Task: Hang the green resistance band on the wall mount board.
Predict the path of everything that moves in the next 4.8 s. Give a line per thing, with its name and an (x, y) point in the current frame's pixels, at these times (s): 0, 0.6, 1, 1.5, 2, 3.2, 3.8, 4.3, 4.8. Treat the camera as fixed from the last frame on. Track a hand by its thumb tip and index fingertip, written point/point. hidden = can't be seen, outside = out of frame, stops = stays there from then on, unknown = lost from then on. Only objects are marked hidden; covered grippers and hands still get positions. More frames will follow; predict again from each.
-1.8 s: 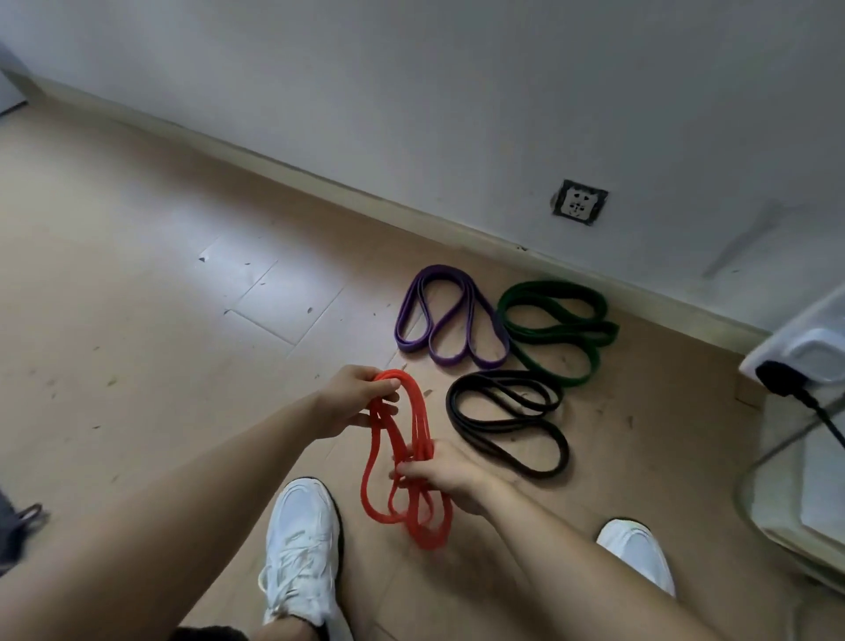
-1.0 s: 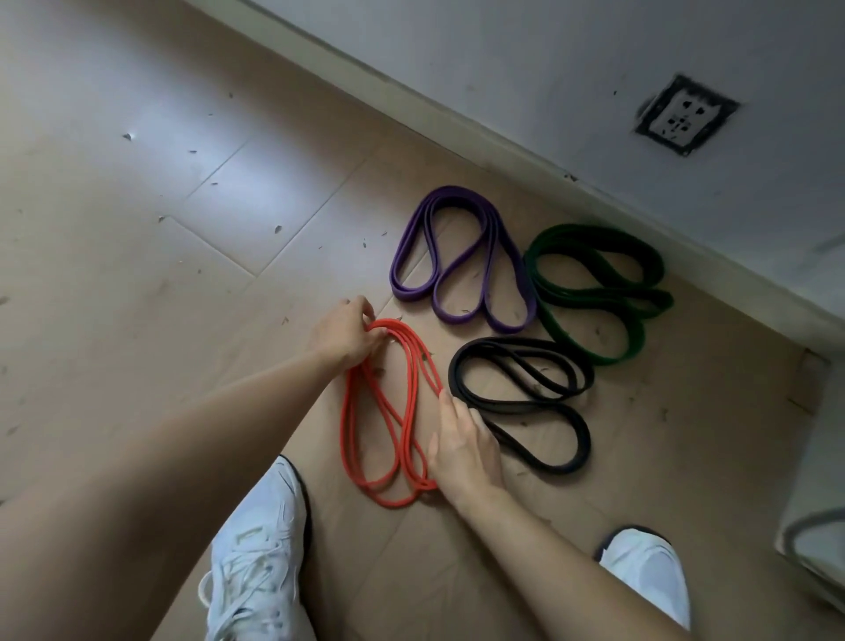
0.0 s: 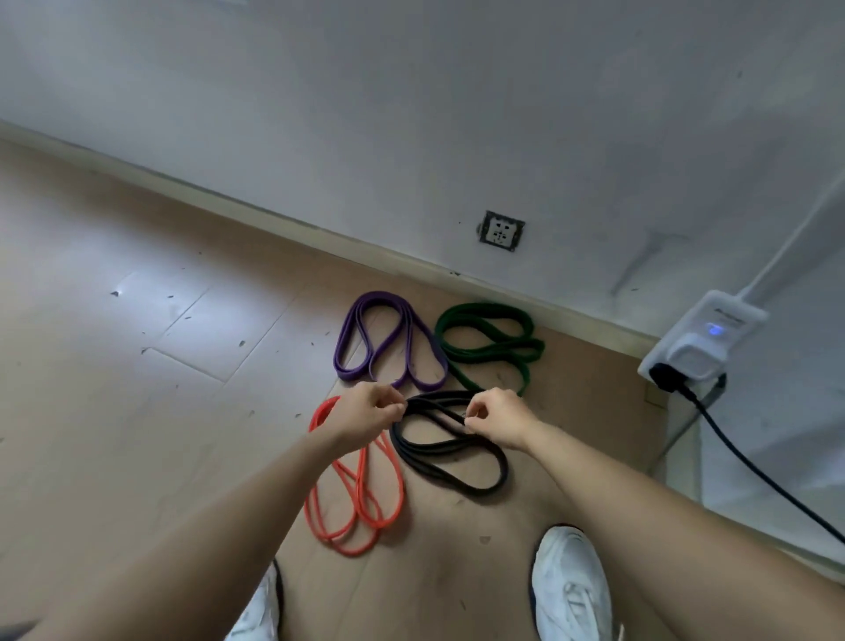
green resistance band: (488, 344) (484, 347) (485, 348) (502, 342) (498, 354) outside outside outside outside
left hand: (399, 409)/(405, 411) (454, 330)/(440, 321) (443, 327)/(436, 321) (481, 316)/(474, 309) (529, 283)/(520, 267) outside unknown
right hand: (465, 421)/(467, 421) (502, 329)/(505, 326) (484, 320)/(489, 312) (492, 319)/(485, 273) (534, 298)/(520, 279) outside unknown

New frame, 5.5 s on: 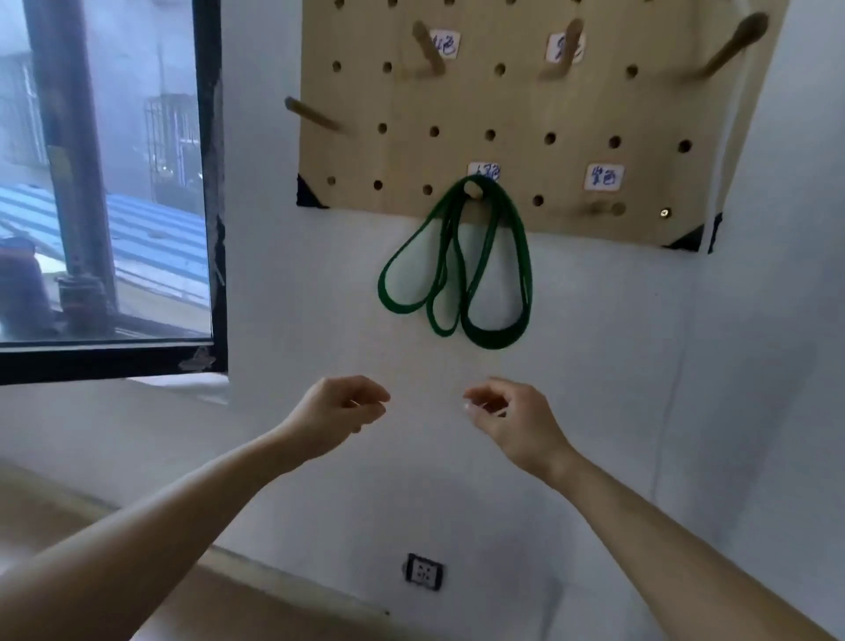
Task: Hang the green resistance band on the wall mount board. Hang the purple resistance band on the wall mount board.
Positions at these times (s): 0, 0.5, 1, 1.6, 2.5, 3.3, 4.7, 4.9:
purple resistance band: outside outside outside outside outside (327, 516) (621, 205) (613, 240)
left hand: (377, 412)/(386, 405) outside outside outside outside (259, 568)/(263, 533) (566, 186)/(575, 114) (582, 223)/(593, 165)
right hand: (465, 413)/(463, 402) (370, 638)/(370, 637) outside outside outside (373, 501)/(369, 481) (710, 175)/(706, 166) (677, 209)/(664, 197)

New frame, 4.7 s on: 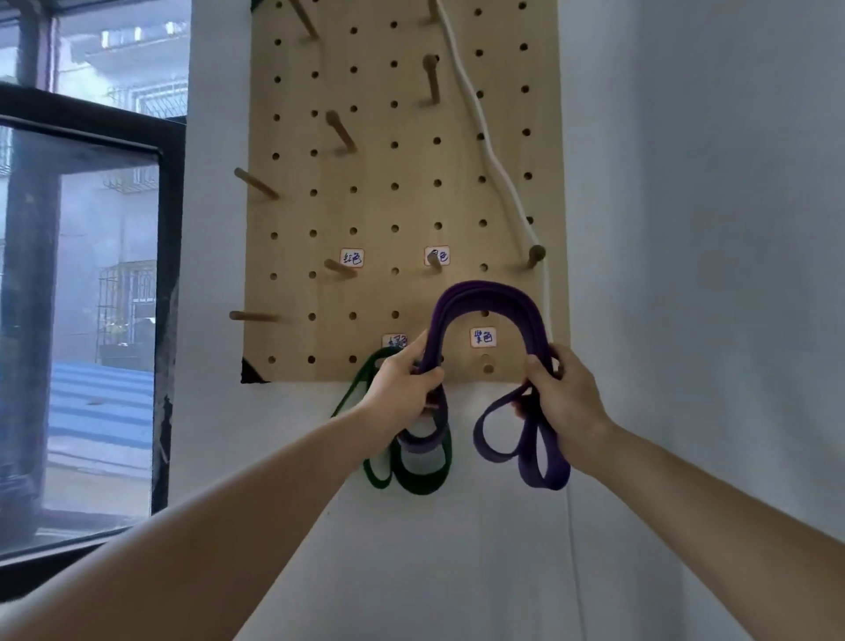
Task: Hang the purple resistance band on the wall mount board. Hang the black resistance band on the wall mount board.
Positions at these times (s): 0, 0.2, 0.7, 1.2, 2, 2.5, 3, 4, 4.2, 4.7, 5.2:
purple resistance band: (488, 370) (496, 390) (490, 429) (501, 419) stops
black resistance band: outside outside outside outside outside outside outside outside outside (363, 535) (401, 346)
left hand: (437, 372)/(434, 323) (460, 391)/(460, 347) (468, 432)/(467, 385) (408, 562)/(420, 565) outside outside outside outside outside (337, 486)/(338, 489) (377, 298)/(377, 316)
right hand: (527, 356)/(526, 347) (522, 372)/(513, 363) (509, 431)/(501, 415) (493, 565)/(504, 510) outside outside outside outside outside (390, 452)/(383, 438) (445, 276)/(432, 268)

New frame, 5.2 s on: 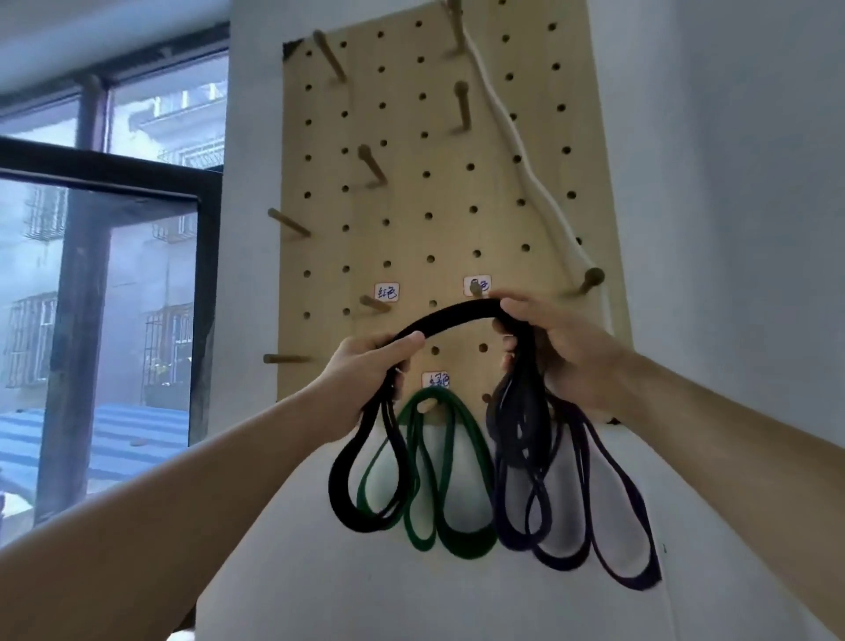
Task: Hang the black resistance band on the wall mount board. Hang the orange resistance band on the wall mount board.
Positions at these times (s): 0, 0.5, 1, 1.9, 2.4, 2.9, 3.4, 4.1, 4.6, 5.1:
orange resistance band: hidden hidden hidden hidden hidden hidden outside outside (343, 551) (361, 345)
black resistance band: (449, 390) (479, 326) (482, 361) (484, 353) stops
left hand: (421, 338)/(421, 356) (454, 269)/(457, 278) (460, 316)/(463, 323) outside outside unknown
right hand: (498, 310)/(481, 301) (505, 265)/(503, 260) (497, 313)/(501, 305) outside outside unknown

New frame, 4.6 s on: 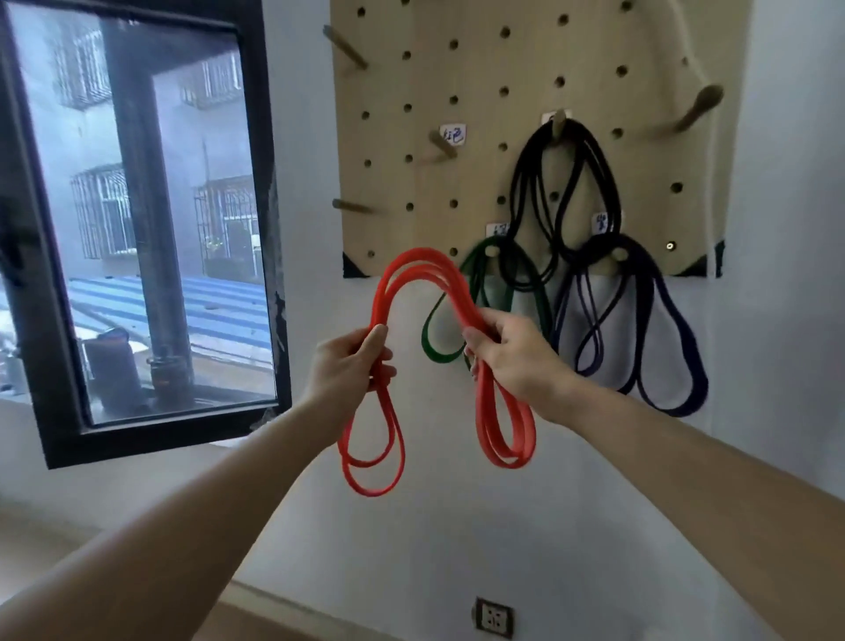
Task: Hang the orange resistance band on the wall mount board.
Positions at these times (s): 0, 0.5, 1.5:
orange resistance band: (433, 346) (436, 182) (428, 221)
left hand: (380, 330)/(390, 339) (395, 161)/(407, 169) (415, 182)/(420, 199)
right hand: (466, 328)/(454, 330) (470, 167)/(463, 176) (440, 192)/(430, 195)

